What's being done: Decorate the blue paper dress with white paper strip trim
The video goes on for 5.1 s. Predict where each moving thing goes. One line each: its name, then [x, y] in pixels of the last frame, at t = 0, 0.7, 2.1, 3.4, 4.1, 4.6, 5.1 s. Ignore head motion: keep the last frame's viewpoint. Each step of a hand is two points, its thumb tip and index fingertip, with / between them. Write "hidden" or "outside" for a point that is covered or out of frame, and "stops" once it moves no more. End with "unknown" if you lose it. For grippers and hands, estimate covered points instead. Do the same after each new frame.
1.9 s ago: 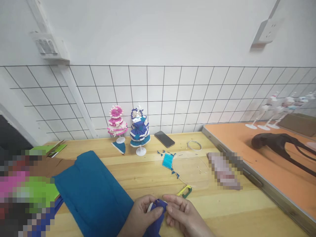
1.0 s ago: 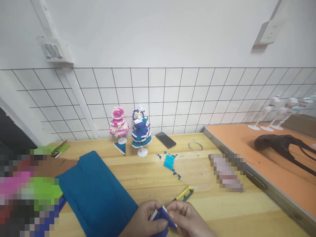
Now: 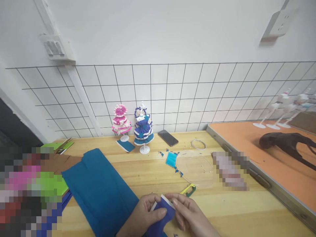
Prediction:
blue paper dress piece with white trim: [161, 216] [165, 216] [165, 211] [164, 211] [164, 210] [166, 213] [169, 212]
large teal crepe paper sheet: [100, 193] [100, 193] [114, 188] stops
left hand: [168, 212]/[164, 212] [168, 214]/[166, 214] [160, 193]/[160, 190] [167, 204]/[162, 192] [166, 202]/[162, 189] [168, 206]/[164, 189] [171, 209]/[167, 192]
right hand: [173, 198]/[164, 199] [174, 213]/[166, 203] [168, 203]/[173, 206] [168, 204]/[171, 206] [168, 201]/[167, 205] [169, 203]/[168, 191] [172, 200]/[171, 190]

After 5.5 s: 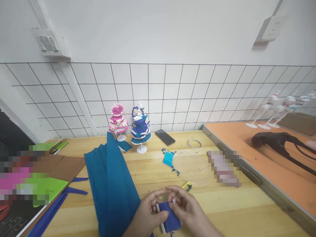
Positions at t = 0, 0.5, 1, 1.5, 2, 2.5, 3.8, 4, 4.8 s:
blue paper dress piece with white trim: [169, 217] [162, 207] [167, 209] [167, 212] [167, 213] [167, 212] [165, 210] [165, 212] [154, 196]
yellow and black thread snips: [187, 188] [187, 188] [187, 188] [187, 188] [187, 188] [187, 188] [187, 188] [187, 188] [175, 199]
left hand: [169, 214]/[167, 194] [162, 201]/[158, 186] [166, 205]/[166, 203] [167, 204]/[164, 209] [168, 208]/[166, 209] [169, 208]/[166, 208] [169, 212]/[167, 201] [169, 214]/[167, 199] [158, 193]/[152, 182]
right hand: [168, 203]/[166, 190] [167, 204]/[164, 189] [167, 205]/[167, 185] [168, 200]/[167, 186] [169, 197]/[168, 186] [166, 201]/[166, 187] [166, 204]/[165, 186] [166, 206]/[165, 187] [182, 194]/[173, 184]

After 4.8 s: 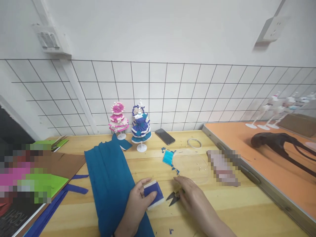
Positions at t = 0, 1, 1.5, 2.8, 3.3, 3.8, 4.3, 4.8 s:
blue paper dress piece with white trim: [154, 194] [154, 195] [159, 202] [168, 209] [165, 204] [163, 208] [162, 204] [163, 207]
yellow and black thread snips: [175, 196] [178, 192] [176, 194] [177, 191] [178, 190] [177, 193] [176, 193] [176, 196]
left hand: [158, 191]/[152, 180] [157, 192]/[150, 179] [163, 199]/[156, 182] [168, 206]/[163, 188] [168, 202]/[160, 186] [167, 206]/[160, 184] [164, 200]/[158, 184] [166, 204]/[165, 202]
right hand: [182, 192]/[173, 182] [168, 196]/[166, 192] [165, 198]/[172, 208] [167, 197]/[170, 202] [167, 198]/[167, 191] [166, 202]/[166, 190] [165, 204]/[165, 190] [168, 207]/[165, 191]

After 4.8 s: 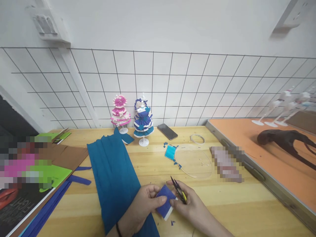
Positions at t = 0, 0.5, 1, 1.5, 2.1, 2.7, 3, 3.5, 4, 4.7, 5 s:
blue paper dress piece with white trim: [165, 201] [165, 202] [160, 191] [155, 187] [153, 185] [157, 189] [157, 189] [157, 190] [157, 190] [156, 191] [160, 196]
yellow and black thread snips: [179, 190] [179, 192] [176, 180] [174, 188] [173, 193] [172, 194] [172, 194] [172, 193] [171, 193] [173, 195] [172, 195]
left hand: [169, 198]/[167, 195] [170, 202]/[169, 198] [163, 189]/[164, 188] [159, 183]/[160, 183] [158, 180]/[158, 180] [162, 186]/[162, 186] [161, 186]/[162, 186] [161, 186]/[162, 186] [161, 185]/[161, 185] [161, 186]/[163, 188] [166, 190]/[167, 193]
right hand: [171, 201]/[167, 185] [171, 202]/[167, 184] [176, 183]/[170, 189] [176, 184]/[177, 200] [174, 185]/[173, 201] [172, 188]/[176, 204] [172, 187]/[175, 204] [172, 188]/[174, 203] [171, 187]/[176, 203] [173, 187]/[174, 204] [171, 189]/[175, 206]

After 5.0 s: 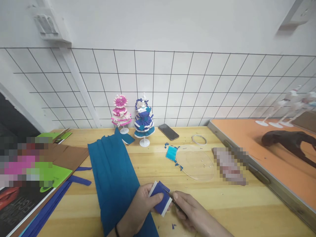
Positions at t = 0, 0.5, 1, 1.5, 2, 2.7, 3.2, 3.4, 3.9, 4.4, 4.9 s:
blue paper dress piece with white trim: [160, 198] [161, 199] [162, 200] [161, 200] [161, 199] [163, 202] [163, 202] [163, 202] [163, 202] [163, 204] [166, 208]
yellow and black thread snips: [173, 198] [172, 197] [172, 197] [171, 196] [171, 195] [170, 195] [170, 194] [170, 194] [171, 195] [176, 192] [169, 196]
left hand: [167, 193]/[168, 195] [168, 194]/[168, 196] [168, 195]/[168, 197] [168, 195]/[169, 197] [168, 195]/[168, 197] [171, 198]/[169, 201] [170, 197]/[169, 199] [169, 197]/[168, 200] [169, 198]/[168, 200] [169, 199]/[168, 201] [173, 205]/[173, 207]
right hand: [173, 191]/[177, 209] [172, 191]/[178, 208] [172, 191]/[177, 209] [171, 191]/[176, 209] [171, 191]/[177, 208] [171, 191]/[175, 212] [171, 189]/[174, 211] [171, 190]/[174, 212] [172, 190]/[174, 210] [177, 185]/[177, 200] [172, 192]/[175, 214]

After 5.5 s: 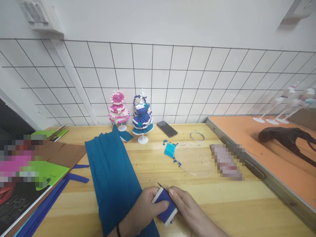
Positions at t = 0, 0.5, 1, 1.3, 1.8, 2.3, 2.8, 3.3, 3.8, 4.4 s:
blue paper dress piece with white trim: [165, 206] [165, 206] [165, 208] [166, 210] [168, 195] [168, 200] [171, 200] [168, 197] stops
yellow and black thread snips: [165, 190] [165, 189] [174, 185] [174, 187] [183, 181] [180, 177] [183, 181] stops
left hand: [173, 203]/[172, 206] [174, 204]/[172, 205] [173, 206]/[171, 206] [175, 209]/[167, 201] [173, 199]/[171, 195] [172, 202]/[172, 197] [171, 199]/[168, 189] [172, 200]/[168, 203] [172, 198]/[168, 203] [171, 197]/[167, 202]
right hand: [169, 188]/[170, 206] [168, 187]/[169, 206] [174, 181]/[167, 187] [166, 195]/[165, 184] [172, 186]/[172, 175] [175, 181]/[171, 179] [172, 190]/[172, 178] [171, 187]/[172, 177] stops

